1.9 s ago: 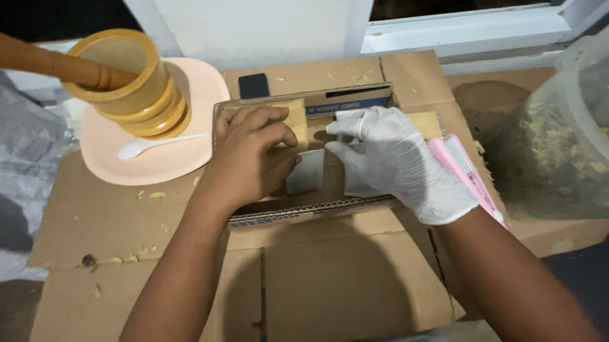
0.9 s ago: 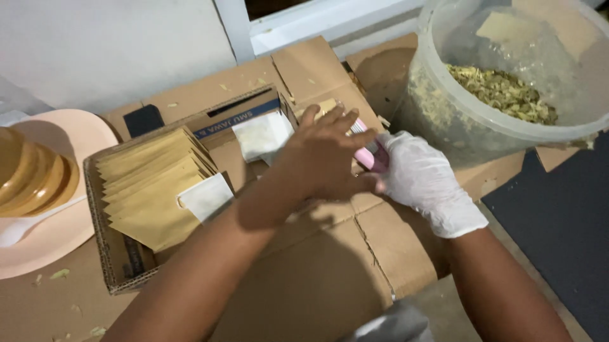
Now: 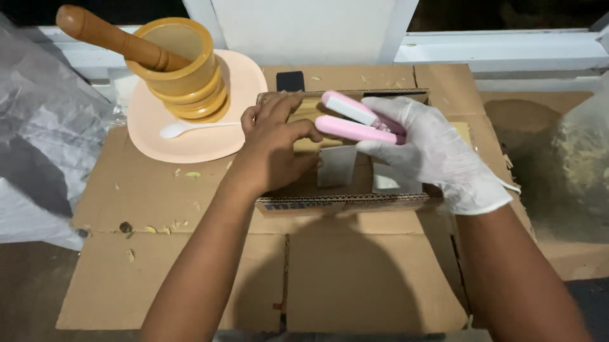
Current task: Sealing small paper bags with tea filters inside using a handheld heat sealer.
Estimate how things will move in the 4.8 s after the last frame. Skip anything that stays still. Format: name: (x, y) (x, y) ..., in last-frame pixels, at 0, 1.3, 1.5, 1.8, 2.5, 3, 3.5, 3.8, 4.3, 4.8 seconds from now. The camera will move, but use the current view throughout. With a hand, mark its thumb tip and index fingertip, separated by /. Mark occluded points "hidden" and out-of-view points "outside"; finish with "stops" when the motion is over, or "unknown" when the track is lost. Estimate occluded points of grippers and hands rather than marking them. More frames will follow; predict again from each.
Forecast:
pink handheld heat sealer: (360, 122) (361, 147) (360, 147) (357, 145) (360, 147) (356, 144) (356, 147) (352, 149) (348, 143) (349, 143)
left hand: (317, 163)/(319, 143) (316, 163)/(315, 157) (318, 156)/(314, 152) (315, 155)/(313, 151) (322, 160)/(315, 145) (316, 159)/(313, 152) (320, 157)/(315, 150) (316, 157)/(313, 152) (320, 153)/(311, 146) (315, 151)/(309, 145)
right hand: (359, 147)/(351, 120) (359, 160)/(359, 127) (360, 159)/(359, 127) (360, 155)/(358, 125) (362, 152)/(361, 128) (362, 153)/(360, 126) (362, 156)/(358, 128) (359, 156)/(354, 130) (357, 149)/(350, 123) (357, 149)/(350, 124)

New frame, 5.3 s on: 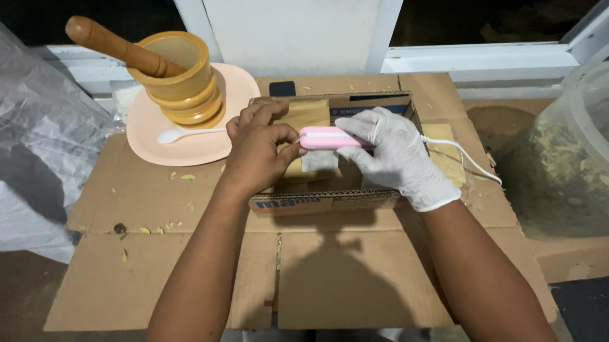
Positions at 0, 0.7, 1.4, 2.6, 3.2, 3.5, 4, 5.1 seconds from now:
left hand: (304, 150)/(298, 146) (303, 151)/(298, 147) (302, 153)/(297, 150) (311, 153)/(307, 138) (314, 152)/(306, 140) (315, 153)/(308, 140) (317, 149)/(309, 143) (312, 148)/(307, 143)
right hand: (343, 147)/(337, 123) (343, 146)/(336, 123) (343, 146)/(333, 123) (336, 147)/(330, 125) (329, 146)/(338, 134) (328, 146)/(337, 136) (329, 145)/(342, 134) (328, 143)/(345, 131)

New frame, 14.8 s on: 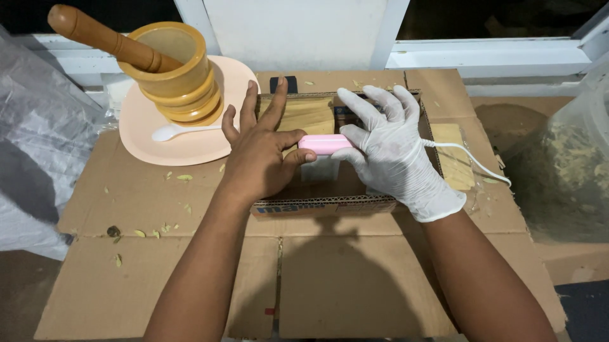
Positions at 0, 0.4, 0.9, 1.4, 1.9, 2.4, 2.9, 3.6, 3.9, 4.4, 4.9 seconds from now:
right hand: (333, 150)/(349, 137) (333, 146)/(345, 127) (334, 151)/(341, 112) (334, 151)/(343, 113) (334, 151)/(340, 110) (333, 150)/(344, 130) (340, 145)/(348, 135) stops

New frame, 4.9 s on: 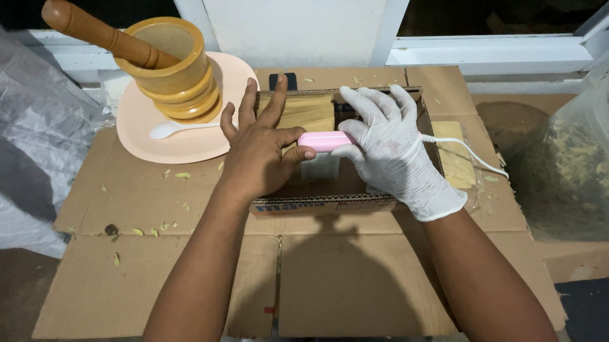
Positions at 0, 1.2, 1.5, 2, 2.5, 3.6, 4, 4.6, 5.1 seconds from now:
pink handheld heat sealer: (329, 142) (329, 142) (329, 142) (329, 142) (329, 142) (328, 143) (329, 141) (338, 132) (404, 124)
left hand: (317, 150)/(310, 141) (315, 152)/(309, 139) (315, 152)/(310, 140) (315, 152)/(310, 141) (313, 152)/(310, 143) (316, 151)/(309, 142) (317, 152)/(306, 138) (321, 145)/(308, 103) (389, 118)/(386, 84)
right hand: (337, 144)/(345, 133) (341, 144)/(344, 131) (339, 144)/(345, 133) (339, 145)/(346, 133) (336, 145)/(345, 132) (337, 144)/(345, 134) (334, 148)/(339, 119) (338, 145)/(347, 110) (390, 150)/(418, 100)

